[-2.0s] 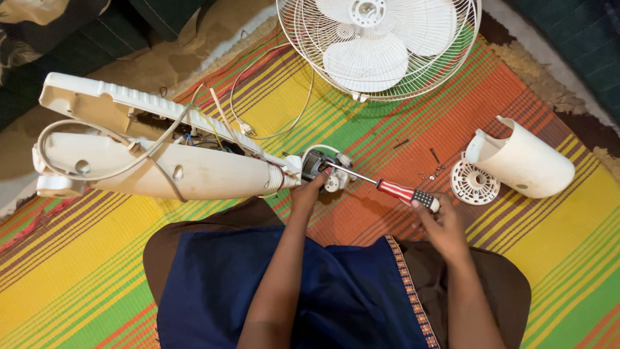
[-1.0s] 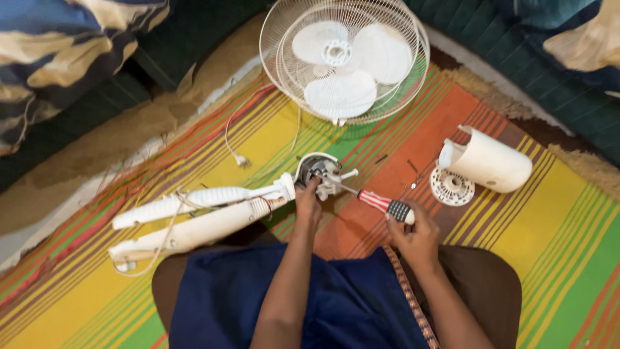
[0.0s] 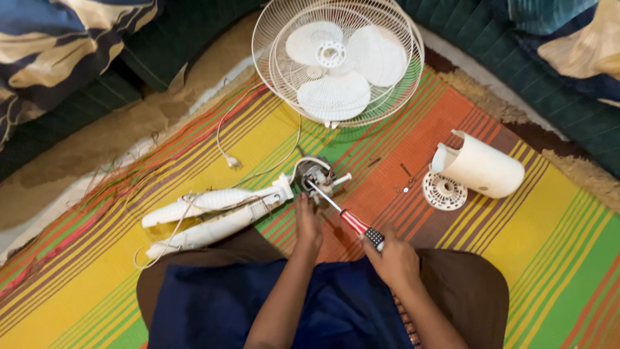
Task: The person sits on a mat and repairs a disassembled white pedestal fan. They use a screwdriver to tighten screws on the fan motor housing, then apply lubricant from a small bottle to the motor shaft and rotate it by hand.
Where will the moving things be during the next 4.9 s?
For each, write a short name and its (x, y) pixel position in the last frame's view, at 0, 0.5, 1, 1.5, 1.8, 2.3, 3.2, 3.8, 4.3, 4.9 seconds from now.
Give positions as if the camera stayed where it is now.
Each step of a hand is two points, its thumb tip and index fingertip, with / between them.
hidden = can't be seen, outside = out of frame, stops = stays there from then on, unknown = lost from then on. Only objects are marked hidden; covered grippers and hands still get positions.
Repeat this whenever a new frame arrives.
screwdriver with stars-and-stripes handle: (344, 214) (338, 221) (330, 225) (335, 224) (337, 220) (332, 223) (338, 225) (343, 222) (347, 223) (347, 217)
left hand: (303, 198)/(307, 191) (340, 233)/(357, 241) (322, 237)/(312, 222) (304, 191)/(295, 169) (309, 189)/(294, 165) (309, 192)/(297, 164) (294, 211)/(282, 162) (255, 221)/(254, 201) (267, 229)/(266, 212) (263, 203)/(268, 182)
right hand: (363, 238)/(384, 237) (365, 239)/(349, 247) (349, 245)/(338, 261) (344, 252)/(356, 249) (352, 244)/(358, 238) (337, 251)/(351, 240) (361, 241)/(350, 249) (365, 235)/(357, 243) (367, 237)/(361, 242) (356, 233)/(360, 231)

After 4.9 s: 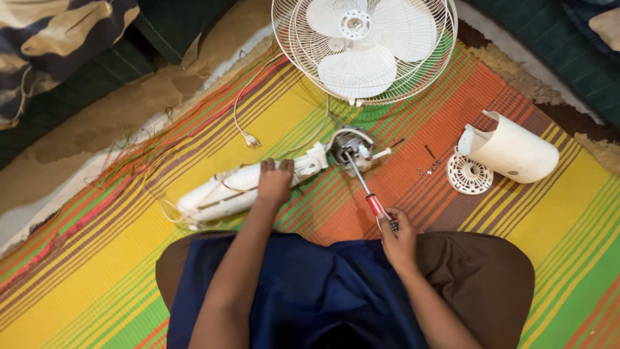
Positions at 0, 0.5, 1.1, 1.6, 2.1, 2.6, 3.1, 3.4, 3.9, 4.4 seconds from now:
white fan stand with exposed motor: (275, 182) (285, 175) (290, 176) stops
screwdriver with stars-and-stripes handle: (371, 197) (391, 184) (385, 187) (392, 182) (388, 184) (388, 186) (393, 180) stops
left hand: (282, 183)/(288, 160) (329, 175)/(315, 138) (356, 158)/(344, 128) (355, 150)/(342, 128) stops
right hand: (381, 214)/(384, 211) (398, 205)/(414, 198) (404, 200)/(395, 206) (405, 202)/(411, 199) (400, 212)/(409, 203) (416, 202)/(404, 207) (411, 210)/(421, 206) (418, 203)/(403, 210) (416, 208)/(404, 217) (409, 215)/(421, 207)

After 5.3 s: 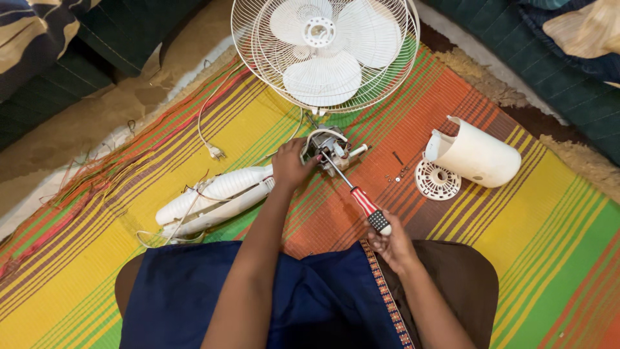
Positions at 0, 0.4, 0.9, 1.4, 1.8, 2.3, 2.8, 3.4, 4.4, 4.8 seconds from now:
left hand: (319, 157)/(304, 136) (367, 202)/(371, 197) (361, 200)/(361, 204) (361, 202)/(360, 207) (354, 202)/(362, 198) (355, 199)/(359, 202) (355, 197)/(352, 200) (353, 193)/(357, 197) (352, 197)/(352, 192) (351, 200)/(350, 191)
right hand: (387, 213)/(370, 218) (385, 209)/(371, 227) (367, 223)/(374, 216) (364, 221)/(373, 217) (379, 211)/(361, 226) (372, 216)/(359, 226) (364, 219)/(361, 226) (364, 215)/(354, 226) (359, 219)/(354, 224) (369, 212)/(360, 222)

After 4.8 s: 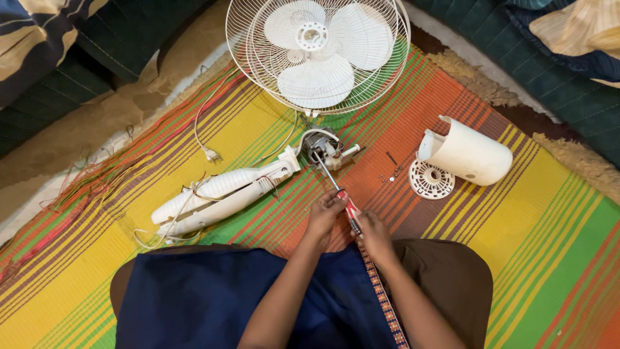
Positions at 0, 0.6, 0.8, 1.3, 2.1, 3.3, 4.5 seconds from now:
left hand: (345, 198)/(344, 190) (344, 199)/(342, 189) (342, 196)/(342, 190) (345, 196)/(343, 190) (334, 196)/(341, 190) (340, 193)/(343, 188) (316, 168)/(301, 136)
right hand: (362, 210)/(354, 220) (353, 213)/(350, 220) (348, 216)/(351, 219) (342, 221)/(357, 215) (349, 210)/(343, 220) (343, 213)/(345, 217) (348, 207)/(356, 206)

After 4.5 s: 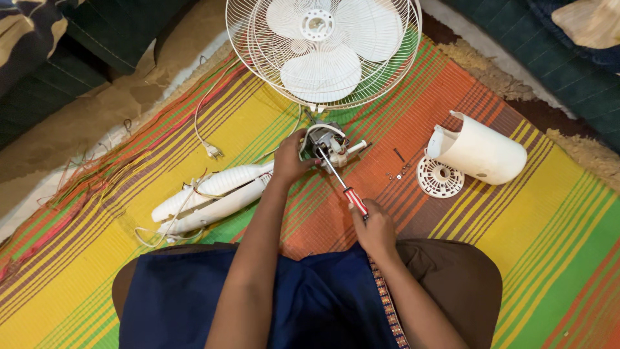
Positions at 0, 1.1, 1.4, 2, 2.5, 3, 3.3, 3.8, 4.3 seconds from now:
screwdriver with stars-and-stripes handle: (348, 191) (346, 191) (348, 189) (340, 192) (350, 206) (380, 201) (376, 203) (387, 198) (387, 198)
left hand: (320, 163)/(305, 131) (318, 164)/(307, 132) (318, 165)/(307, 133) (318, 164)/(307, 132) (317, 172)/(307, 130) (310, 180)/(301, 139) (309, 175)/(302, 141) (308, 171)/(304, 145) (306, 184)/(301, 159)
right hand: (354, 205)/(361, 203) (351, 208)/(363, 200) (355, 206)/(364, 201) (354, 204)/(341, 213) (356, 223)/(364, 219) (385, 213)/(392, 204) (373, 211)/(386, 195) (346, 186)/(363, 155) (355, 183)/(356, 170)

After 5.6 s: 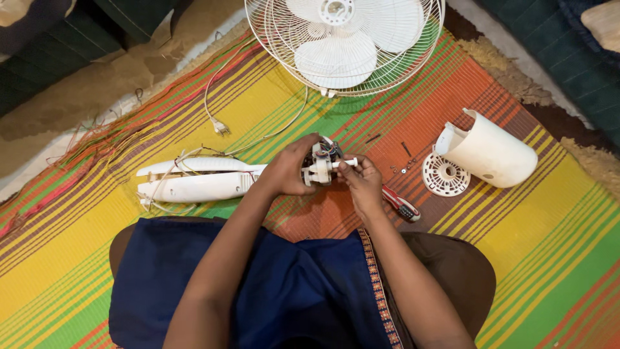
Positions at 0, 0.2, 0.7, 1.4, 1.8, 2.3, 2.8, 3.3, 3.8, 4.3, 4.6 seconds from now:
white fan stand with exposed motor: (243, 181) (242, 181) (240, 176) (235, 181) (233, 185) (231, 176) (231, 171) (229, 169) (233, 173) stops
long dark screw: (373, 139) (373, 139) (373, 139) (373, 139) (373, 139) (373, 139) (368, 134) (363, 135) (331, 152) hidden hidden
left hand: (314, 187)/(318, 136) (313, 184)/(312, 131) (311, 178)/(302, 133) (308, 187)/(301, 145) (302, 192)/(297, 154) (302, 183)/(291, 143) (304, 181)/(298, 148) (303, 180)/(297, 151) (306, 185)/(301, 153) stops
right hand: (343, 162)/(345, 157) (345, 160)/(348, 151) (331, 172)/(343, 148) (329, 178)/(335, 156) (326, 188)/(330, 170) (336, 181)/(334, 169) (374, 127)/(381, 128) (363, 134)/(368, 129) (340, 154)/(339, 147) (339, 160)/(332, 155) (344, 162)/(331, 158)

